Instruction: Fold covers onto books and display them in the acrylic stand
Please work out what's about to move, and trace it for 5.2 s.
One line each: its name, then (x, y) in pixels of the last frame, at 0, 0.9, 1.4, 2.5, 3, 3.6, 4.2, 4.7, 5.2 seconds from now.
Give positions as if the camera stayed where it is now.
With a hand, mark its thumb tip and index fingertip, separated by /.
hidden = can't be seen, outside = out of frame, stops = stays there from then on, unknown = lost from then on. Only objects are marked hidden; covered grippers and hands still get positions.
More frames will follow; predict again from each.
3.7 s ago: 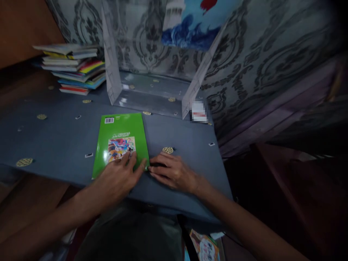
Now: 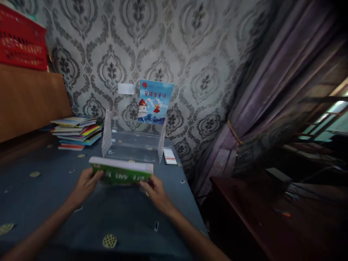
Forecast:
green Journey to the West book: (121, 173) (123, 163) (127, 162) (152, 93) (155, 104) (156, 108) (153, 115) stops
right hand: (140, 182)/(136, 180) (142, 142)/(141, 151) (142, 156)/(137, 158) (170, 96)/(169, 91) (169, 107)/(168, 102) (168, 111)/(167, 107) (167, 116)/(166, 113) stops

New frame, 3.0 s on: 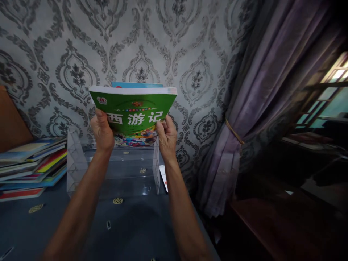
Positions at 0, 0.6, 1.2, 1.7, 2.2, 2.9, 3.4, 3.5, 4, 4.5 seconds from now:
green Journey to the West book: (134, 118) (138, 123) (137, 132) (137, 133) (138, 133) (136, 131) (135, 129) (135, 129) (137, 131) (137, 132)
left hand: (95, 107)/(115, 107) (108, 113)/(123, 113) (114, 118)/(116, 125) (120, 133)/(117, 121) (120, 135)/(117, 123) (121, 136)/(117, 124) (122, 136)/(120, 125) (122, 136)/(121, 126) (122, 136)/(119, 125) (120, 136)/(115, 125)
right hand: (157, 120)/(154, 112) (157, 125)/(154, 118) (156, 130)/(154, 126) (156, 131)/(154, 127) (156, 131)/(155, 127) (157, 129)/(156, 124) (162, 125)/(157, 126) (162, 126)/(157, 125) (157, 129)/(156, 126) (156, 131)/(155, 126)

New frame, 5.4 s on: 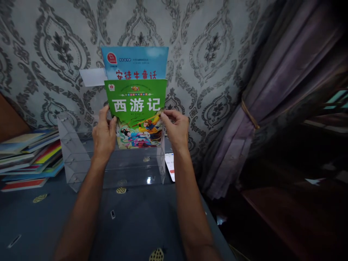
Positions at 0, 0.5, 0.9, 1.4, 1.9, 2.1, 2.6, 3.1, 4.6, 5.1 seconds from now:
blue book with cream text panel: (24, 141) (24, 141) (24, 141) (24, 141) (24, 141) (24, 141) (24, 141) (24, 141) (16, 143) (3, 153)
left hand: (115, 116)/(110, 106) (117, 120)/(110, 107) (118, 122)/(111, 107) (118, 121)/(111, 107) (117, 120)/(111, 108) (117, 120)/(111, 106) (117, 120)/(110, 107) (117, 120)/(109, 103) (15, 155)/(23, 147) (6, 166)/(13, 158)
right hand: (161, 113)/(159, 113) (160, 115)/(158, 114) (161, 115)/(159, 114) (161, 115)/(159, 113) (161, 113)/(159, 112) (161, 113)/(160, 111) (160, 112)/(160, 110) (159, 112)/(163, 106) unknown

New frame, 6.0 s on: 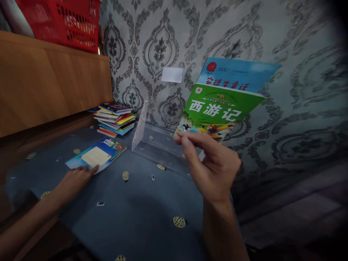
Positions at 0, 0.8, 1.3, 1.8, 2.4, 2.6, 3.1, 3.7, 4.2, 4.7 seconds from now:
blue book with cream text panel: (98, 156) (111, 183) (145, 182) (147, 184) stops
right hand: (182, 138)/(174, 135) (109, 223)/(118, 190) (165, 201)/(158, 193) (177, 198)/(166, 191) (173, 220)/(166, 209) (172, 220)/(166, 211) (172, 212)/(166, 208) (174, 213)/(167, 207) (172, 207)/(166, 201) (171, 207)/(166, 201)

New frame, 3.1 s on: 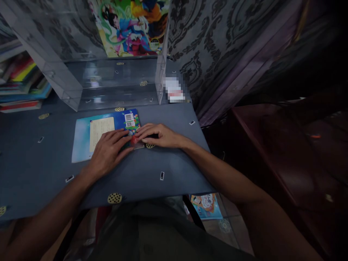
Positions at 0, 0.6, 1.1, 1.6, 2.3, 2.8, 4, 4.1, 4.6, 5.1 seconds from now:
left hand: (133, 148)/(134, 137) (131, 145)/(134, 139) (130, 142)/(134, 138) (129, 143)/(134, 139) (129, 148)/(135, 145) (135, 148)/(136, 143) stops
right hand: (141, 142)/(135, 143) (143, 142)/(135, 141) (141, 138)/(133, 138) (139, 139)/(133, 138) (135, 136)/(135, 139) (137, 138)/(134, 139) (141, 143)/(140, 144) (142, 145)/(142, 146) (143, 139)/(136, 141) (143, 139)/(136, 142)

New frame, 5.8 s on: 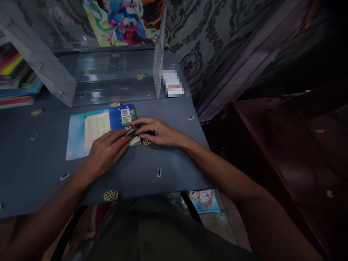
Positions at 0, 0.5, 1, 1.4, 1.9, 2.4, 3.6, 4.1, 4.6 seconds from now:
left hand: (128, 143)/(132, 138) (127, 143)/(129, 141) (125, 140)/(130, 135) (124, 140)/(130, 137) (131, 145)/(132, 139) (130, 144)/(133, 139) (128, 144)/(133, 139) (128, 140)/(129, 141) (127, 138)/(125, 143)
right hand: (140, 136)/(133, 138) (135, 138)/(132, 139) (135, 136)/(135, 136) (134, 135)/(128, 134) (134, 134)/(129, 134) (133, 135)/(129, 135) (134, 134)/(129, 134) (134, 133)/(128, 133) (133, 132)/(127, 132)

